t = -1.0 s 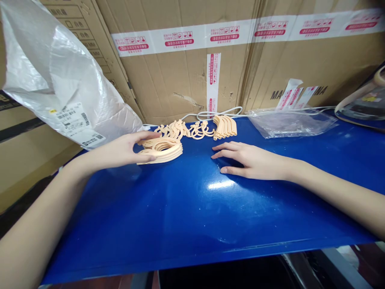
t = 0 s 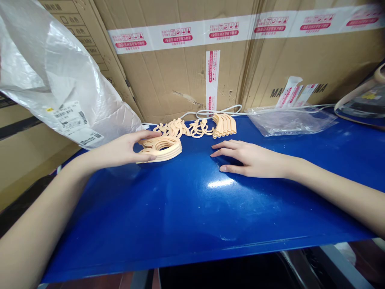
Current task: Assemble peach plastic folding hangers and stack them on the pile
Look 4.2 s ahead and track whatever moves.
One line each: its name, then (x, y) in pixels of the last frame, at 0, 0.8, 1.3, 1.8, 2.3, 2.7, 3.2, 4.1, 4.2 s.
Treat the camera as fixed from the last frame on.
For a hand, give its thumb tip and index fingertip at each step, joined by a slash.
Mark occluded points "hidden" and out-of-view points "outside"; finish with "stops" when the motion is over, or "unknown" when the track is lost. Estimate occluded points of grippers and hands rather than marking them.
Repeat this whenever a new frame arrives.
left hand: (158, 155)/(160, 135) (143, 160)/(146, 131) (134, 160)/(134, 150) (135, 156)/(133, 156) (136, 157)/(134, 154) (137, 143)/(138, 136) (145, 144)/(146, 141) stops

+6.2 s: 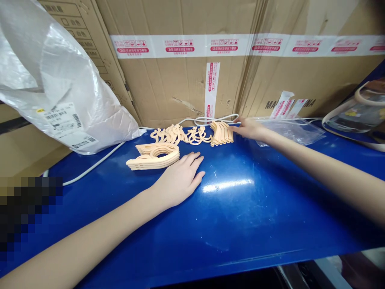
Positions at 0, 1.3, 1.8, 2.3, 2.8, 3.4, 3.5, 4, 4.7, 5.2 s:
long curved peach hanger arm: hidden (226, 146) (225, 176) (227, 182) (221, 184) (217, 189) stops
long curved peach hanger arm: hidden (227, 142) (225, 172) (226, 177) (220, 179) (216, 183) stops
peach plastic hanger hook: hidden hidden hidden hidden (201, 134) (197, 129) (197, 124) (191, 164) (190, 170) (189, 169)
left hand: (204, 172)/(203, 158) (208, 172)/(211, 151) (211, 177)/(209, 173) (213, 182)/(207, 177) (204, 185)/(198, 182) (200, 160)/(184, 160) (183, 136)/(168, 143) (162, 130)/(148, 135) (166, 134)/(157, 135) (163, 136)/(159, 132)
right hand: (227, 127)/(233, 124) (231, 149)/(223, 143) (227, 179)/(219, 170) (206, 137)/(207, 134) (200, 138)/(204, 138) (202, 132)/(203, 134) (202, 130)/(202, 133) (197, 166)/(201, 170) (191, 175)/(200, 176) (189, 173)/(197, 175)

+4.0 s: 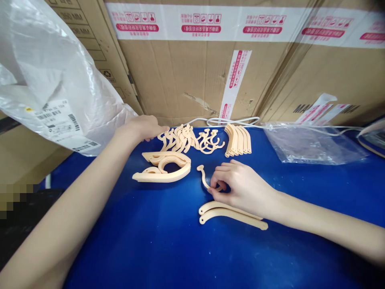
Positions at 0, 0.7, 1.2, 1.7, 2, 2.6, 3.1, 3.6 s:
peach plastic hanger hook: (206, 185) (204, 190) (202, 190) (203, 191) (205, 195) (205, 195) (205, 195) hidden
pair of short peach hanger connectors: (166, 140) (166, 140) (165, 141) (164, 130) (197, 141) (209, 172) (238, 161) (241, 176)
left hand: (171, 133)/(156, 138) (175, 137)/(165, 137) (172, 139)/(168, 134) (168, 123)/(167, 122) (203, 129)/(205, 125) (225, 166)/(222, 155) (226, 164)/(227, 166) (232, 194)/(233, 185)
right hand: (212, 188)/(216, 193) (205, 197)/(215, 198) (203, 196)/(212, 197) (207, 181)/(212, 183) (226, 135)/(222, 140) (224, 163)/(216, 159) (252, 159)/(250, 160) (252, 172)/(252, 175)

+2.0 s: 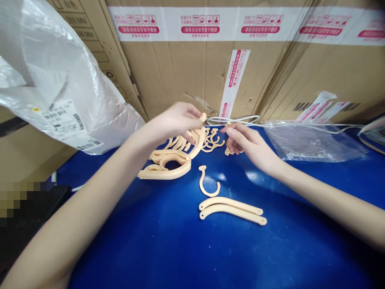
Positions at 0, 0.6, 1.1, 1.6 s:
pair of short peach hanger connectors: (197, 139) (209, 169) (237, 157) (241, 173)
left hand: (203, 127)/(204, 123) (225, 163)/(222, 152) (226, 161)/(226, 163) (231, 190)/(232, 182)
right hand: (225, 132)/(222, 137) (223, 160)/(216, 157) (251, 155)/(249, 156) (251, 169)/(251, 172)

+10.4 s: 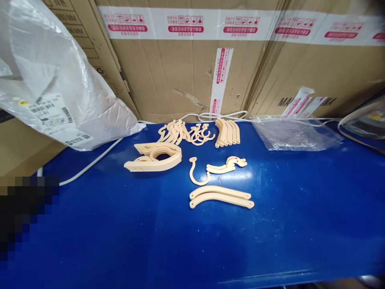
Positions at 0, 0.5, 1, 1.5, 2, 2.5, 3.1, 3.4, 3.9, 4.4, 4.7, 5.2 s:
peach plastic hanger hook: (193, 178) (193, 178) (193, 178) (193, 178) (200, 179) (201, 177) (201, 175) (192, 169) (207, 164) (228, 179) (238, 170) (246, 152)

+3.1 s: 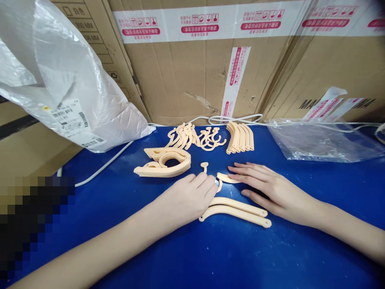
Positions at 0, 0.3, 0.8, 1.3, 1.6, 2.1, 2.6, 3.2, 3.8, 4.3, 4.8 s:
long curved peach hanger arm: (235, 213) (235, 213) (235, 213) (235, 213) (235, 213) (235, 213) (235, 213) (238, 223) (212, 224) (211, 204) (205, 198)
peach plastic hanger hook: (211, 185) (202, 178) (219, 176) (243, 195) (254, 184) (263, 164) (260, 168) (257, 172) (250, 178) (245, 180) (249, 179)
left hand: (211, 190)/(212, 186) (210, 189)/(212, 186) (222, 202)/(225, 196) (244, 242)/(248, 233) (223, 209)/(243, 191) (217, 215)/(210, 210) (217, 223)/(210, 219) (218, 211)/(214, 209) (213, 189)/(213, 203) (213, 209)/(218, 203) (210, 207)/(218, 200)
right hand: (245, 191)/(227, 179) (244, 191)/(227, 179) (245, 186)/(231, 176) (247, 193)/(236, 183) (261, 180)/(251, 173) (257, 179)/(254, 187) (255, 175)/(246, 184) (251, 176)/(242, 166) (245, 185)/(237, 161) (244, 190)/(230, 186) (243, 197)/(235, 191)

